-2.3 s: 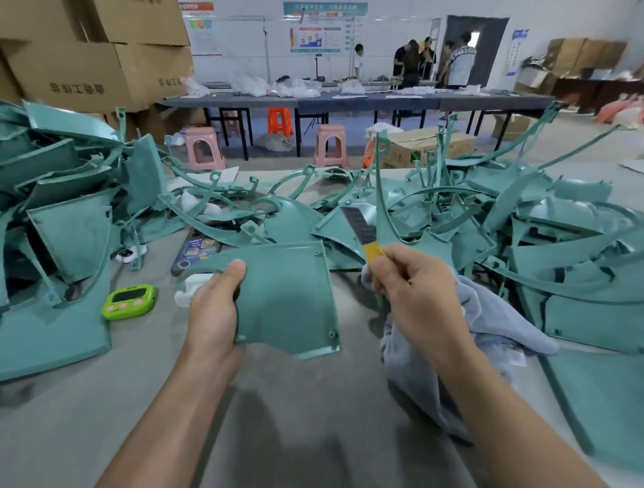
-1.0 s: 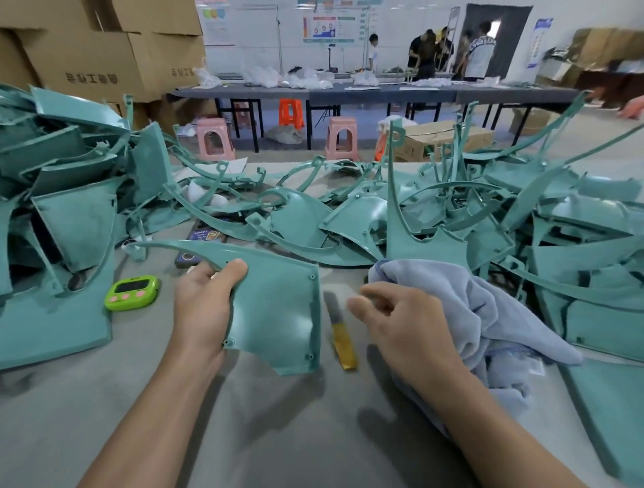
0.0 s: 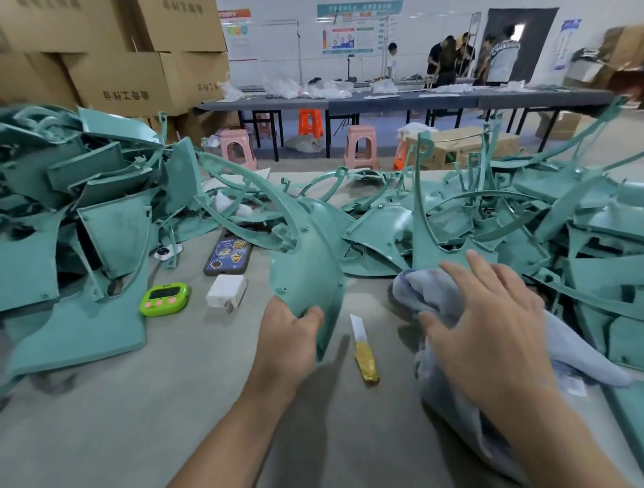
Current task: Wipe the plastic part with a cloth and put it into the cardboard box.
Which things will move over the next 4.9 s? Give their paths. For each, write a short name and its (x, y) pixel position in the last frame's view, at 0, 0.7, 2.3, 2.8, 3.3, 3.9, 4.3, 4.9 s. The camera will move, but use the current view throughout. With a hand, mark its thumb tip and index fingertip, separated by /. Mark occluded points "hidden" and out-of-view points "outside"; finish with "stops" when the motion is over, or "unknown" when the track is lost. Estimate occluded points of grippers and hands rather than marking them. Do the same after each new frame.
teal plastic part with long curved arm: (307, 272) (315, 281) (296, 310) (299, 328) (291, 321) (288, 321) (267, 311) (302, 324)
light blue-grey cloth: (493, 352) (477, 352) (464, 376) (463, 381) (468, 387) (447, 373) (379, 384) (423, 416)
left hand: (317, 310)/(325, 289) (338, 330)/(357, 299) (264, 272)/(309, 280) (304, 296)/(328, 290) (267, 301)/(302, 281) (291, 307)/(320, 282) (278, 299)/(297, 286) (268, 293)/(295, 289)
right hand: (423, 318)/(435, 273) (359, 276)/(352, 256) (342, 301)/(341, 309) (322, 295)/(310, 276) (354, 307)/(347, 316) (318, 262)/(309, 254) (294, 298)/(286, 297) (337, 297)/(346, 260)

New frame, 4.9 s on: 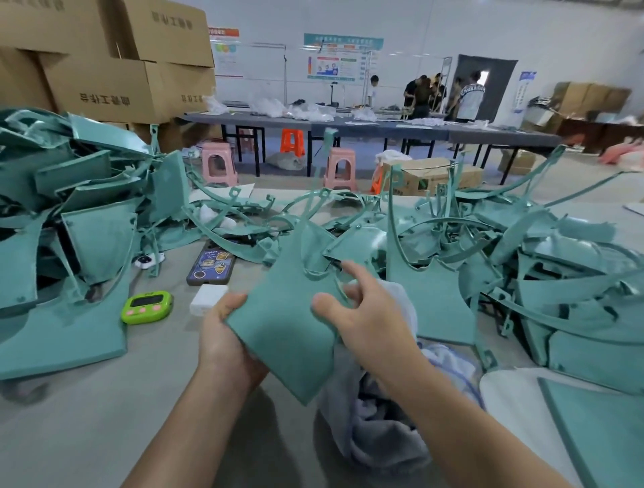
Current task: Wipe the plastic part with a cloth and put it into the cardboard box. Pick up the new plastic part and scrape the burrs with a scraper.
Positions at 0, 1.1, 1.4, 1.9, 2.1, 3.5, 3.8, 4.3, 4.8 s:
teal plastic part with long curved arm: (287, 324) (428, 344) outside hidden hidden hidden hidden hidden hidden
teal plastic part with long curved arm: (601, 428) (601, 428) (601, 428) (601, 428) (601, 428) (592, 430) (556, 448) (489, 359) (241, 295)
light blue-grey cloth: (387, 402) (387, 402) (387, 402) (387, 402) (387, 402) (387, 402) (387, 402) (387, 402) (381, 365)
left hand: (255, 296)/(280, 293) (382, 302)/(405, 302) outside unknown
right hand: (318, 302)/(327, 269) (443, 344)/(442, 336) outside unknown

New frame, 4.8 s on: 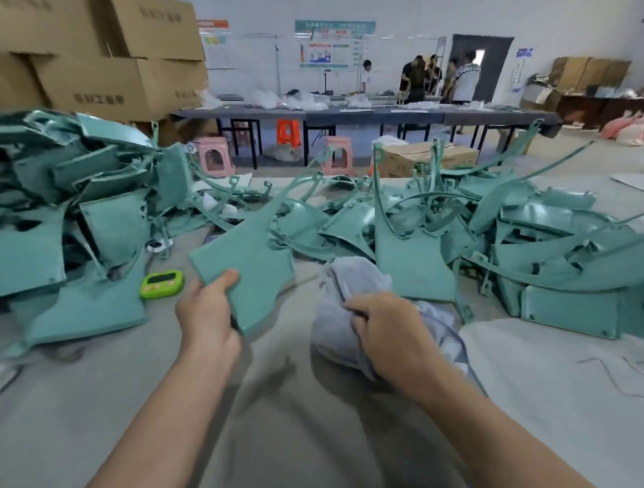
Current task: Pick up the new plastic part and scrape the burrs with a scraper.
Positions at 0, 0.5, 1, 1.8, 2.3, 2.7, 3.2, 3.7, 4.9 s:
teal plastic part with long curved arm: (247, 270) (278, 274) (289, 290) (286, 297) (288, 301) (287, 302) (270, 299) (265, 290) (274, 329)
yellow-handled scraper blade: hidden (342, 316) (331, 325) (327, 284) (371, 265) (385, 273) (395, 280) (396, 269) (327, 307)
light blue-grey cloth: (367, 317) (481, 288) (462, 297) stops
left hand: (239, 273)/(231, 261) (270, 282)/(278, 275) (271, 301)/(274, 283) (260, 314)/(280, 281) (261, 319)/(280, 286) (262, 317)/(279, 287) (252, 314)/(267, 284) (254, 307)/(258, 301) (264, 327)/(273, 314)
right hand: (351, 318)/(348, 310) (408, 293)/(400, 300) (346, 330)/(357, 329) (342, 300)/(336, 300) (386, 278)/(385, 286) (398, 282)/(394, 292) (413, 291)/(411, 307) (407, 287)/(409, 308) (344, 309)/(348, 321)

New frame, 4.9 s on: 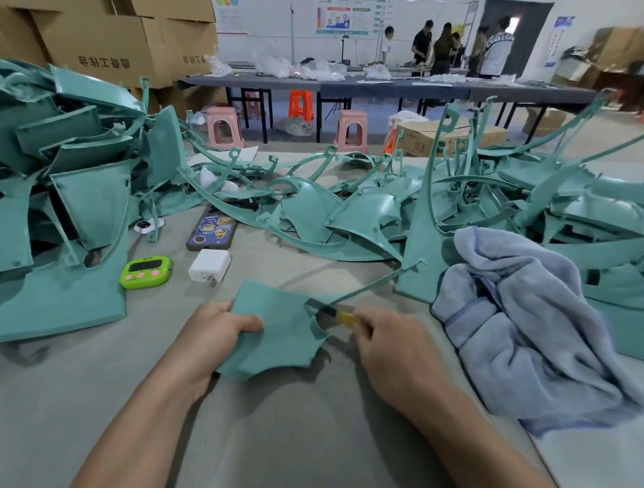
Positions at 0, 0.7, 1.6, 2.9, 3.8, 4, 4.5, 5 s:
teal plastic part with long curved arm: (274, 327) (273, 326) (275, 326) (276, 330) (279, 329) (276, 325) (261, 304) (259, 305)
yellow-handled scraper blade: (337, 314) (377, 291) (330, 317) (343, 309) (355, 308) (364, 292) (335, 301) (337, 307)
left hand: (260, 329)/(271, 315) (258, 327)/(265, 319) (266, 325)/(270, 317) (263, 328)/(269, 321) (264, 328)/(269, 324) (261, 323)/(266, 316) (245, 305)/(254, 298) (241, 307)/(245, 301)
right hand: (357, 315)/(361, 330) (390, 296)/(396, 316) (353, 322)/(345, 330) (362, 314)/(351, 309) (371, 309)/(362, 311) (379, 301)/(370, 300) (355, 313)/(346, 305) (357, 318)/(345, 316)

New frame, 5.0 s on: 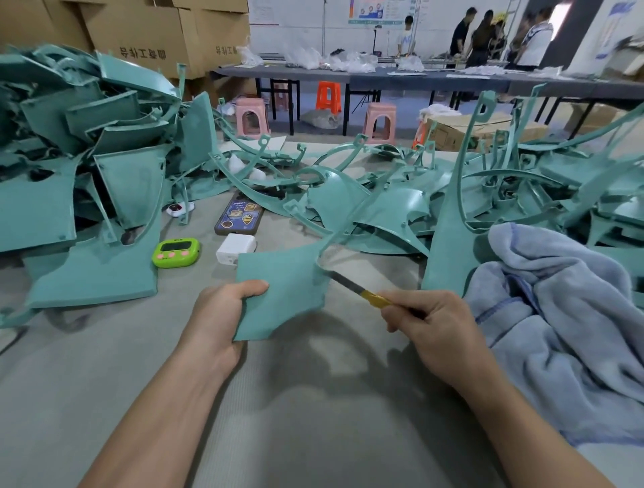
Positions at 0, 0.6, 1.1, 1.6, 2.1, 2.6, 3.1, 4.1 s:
teal plastic part with long curved arm: (284, 287) (279, 265) (290, 277) (294, 278) (344, 299) (300, 306) (279, 282) (305, 276)
yellow-handled scraper blade: (362, 293) (332, 294) (328, 302) (402, 256) (389, 256) (391, 269) (352, 327) (348, 298)
left hand: (266, 287)/(270, 282) (264, 273)/(270, 271) (276, 285)/(279, 286) (275, 286)/(280, 284) (319, 300)/(326, 279) (262, 268)/(276, 274) (247, 264)/(263, 273) (277, 285)/(287, 277)
right hand: (382, 306)/(371, 302) (355, 312)/(350, 325) (347, 319)/(353, 336) (405, 279)/(403, 298) (387, 284)/(371, 292) (397, 289)/(385, 293) (360, 335)/(348, 339) (359, 318)/(351, 324)

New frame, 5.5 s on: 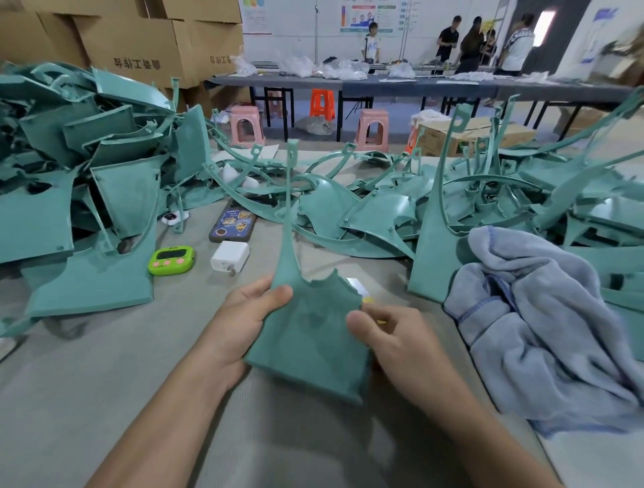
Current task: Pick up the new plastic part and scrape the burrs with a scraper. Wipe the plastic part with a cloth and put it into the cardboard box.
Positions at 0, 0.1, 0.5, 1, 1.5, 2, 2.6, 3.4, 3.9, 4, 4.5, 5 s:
teal plastic part with long curved arm: (312, 332) (309, 327) (309, 294) (281, 275) (283, 279) (282, 269) (305, 257) (288, 284) (308, 293) (309, 301) (305, 284) (315, 284)
light blue-grey cloth: (538, 322) (538, 322) (538, 322) (532, 326) (338, 369) (335, 338) (408, 275) (384, 291) (408, 290) (418, 289) (417, 277) (425, 274)
left hand: (290, 291)/(302, 282) (278, 277)/(302, 283) (301, 296)/(313, 284) (288, 299)/(293, 286) (299, 282)/(315, 270) (301, 294)/(311, 277) (282, 315)/(312, 242) (301, 314)/(302, 290) (289, 329)/(307, 278) (281, 334)/(303, 280) (268, 321)/(290, 268) (293, 282)/(299, 268)
right hand: (347, 315)/(345, 336) (342, 323)/(333, 318) (345, 317)/(341, 327) (514, 309)/(514, 286) (304, 284)/(303, 269) (316, 253)/(307, 238) (432, 186)/(422, 203) (332, 325)/(318, 298) (351, 285)/(349, 272) (362, 261)/(356, 256) (406, 201)/(404, 189) (340, 300)/(326, 278)

